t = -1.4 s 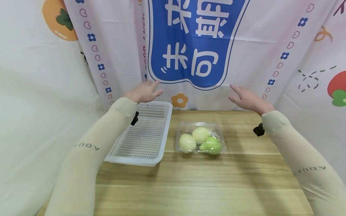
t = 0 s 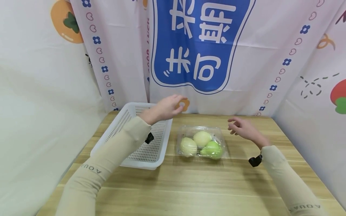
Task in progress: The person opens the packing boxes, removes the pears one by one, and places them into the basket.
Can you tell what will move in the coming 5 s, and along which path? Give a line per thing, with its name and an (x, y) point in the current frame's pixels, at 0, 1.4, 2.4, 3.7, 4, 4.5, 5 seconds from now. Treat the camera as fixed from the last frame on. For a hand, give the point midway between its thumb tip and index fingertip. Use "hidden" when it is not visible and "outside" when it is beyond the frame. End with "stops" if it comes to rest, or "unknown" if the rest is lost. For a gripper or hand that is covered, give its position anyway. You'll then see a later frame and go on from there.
left hand: (181, 103) (202, 144) (206, 152) (207, 151) (205, 152) (205, 152) (207, 150)
right hand: (223, 123) (218, 136) stops

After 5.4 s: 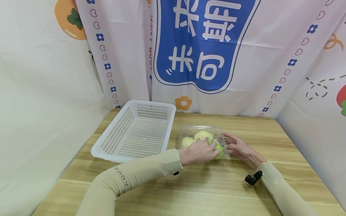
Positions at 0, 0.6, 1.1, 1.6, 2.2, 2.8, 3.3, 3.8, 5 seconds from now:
left hand: (209, 150) (209, 149) (210, 148) (210, 133) (211, 126) (211, 119) (207, 108) (208, 104) (192, 101)

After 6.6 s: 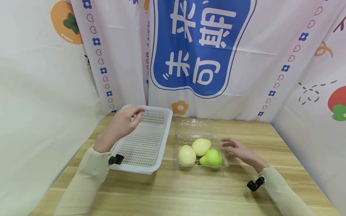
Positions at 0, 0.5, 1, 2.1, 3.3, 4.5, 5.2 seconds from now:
pale yellow pear: (187, 155) (187, 155) (187, 155) (187, 155) (187, 157) (187, 157) (181, 139)
left hand: (139, 112) (118, 114) (105, 119) (108, 129) (110, 127) stops
right hand: (218, 144) (214, 133) (200, 132) (180, 143) (174, 153) (175, 156) (170, 138)

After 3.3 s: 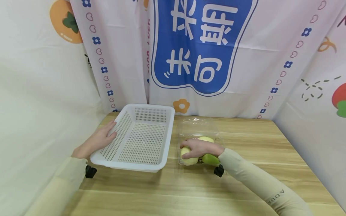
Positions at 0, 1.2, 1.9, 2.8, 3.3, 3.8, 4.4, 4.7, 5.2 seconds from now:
pale yellow pear: (189, 155) (189, 156) (183, 138) (161, 128) (153, 125) (145, 122) (138, 124) (138, 125) (137, 127)
right hand: (176, 152) (177, 155) (172, 137) (150, 127) (142, 123) (134, 121) (126, 122) (127, 123) (126, 126)

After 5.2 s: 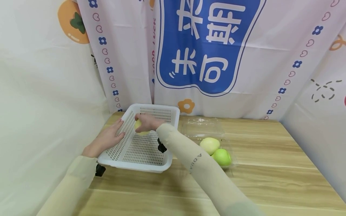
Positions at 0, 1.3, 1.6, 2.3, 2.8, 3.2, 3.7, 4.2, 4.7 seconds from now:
pale yellow pear: (142, 127) (142, 136) stops
right hand: (131, 126) (132, 124) (133, 120) (144, 117) (159, 117) (168, 122) (178, 127) (189, 134) (198, 138)

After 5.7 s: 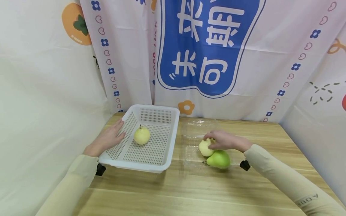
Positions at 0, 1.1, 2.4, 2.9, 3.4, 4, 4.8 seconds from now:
pale yellow pear: (208, 148) (206, 149) (200, 150) (201, 148) (192, 139) (178, 131) (163, 122)
right hand: (201, 144) (199, 147) (190, 151) (190, 150) (182, 141) (168, 133) (153, 123)

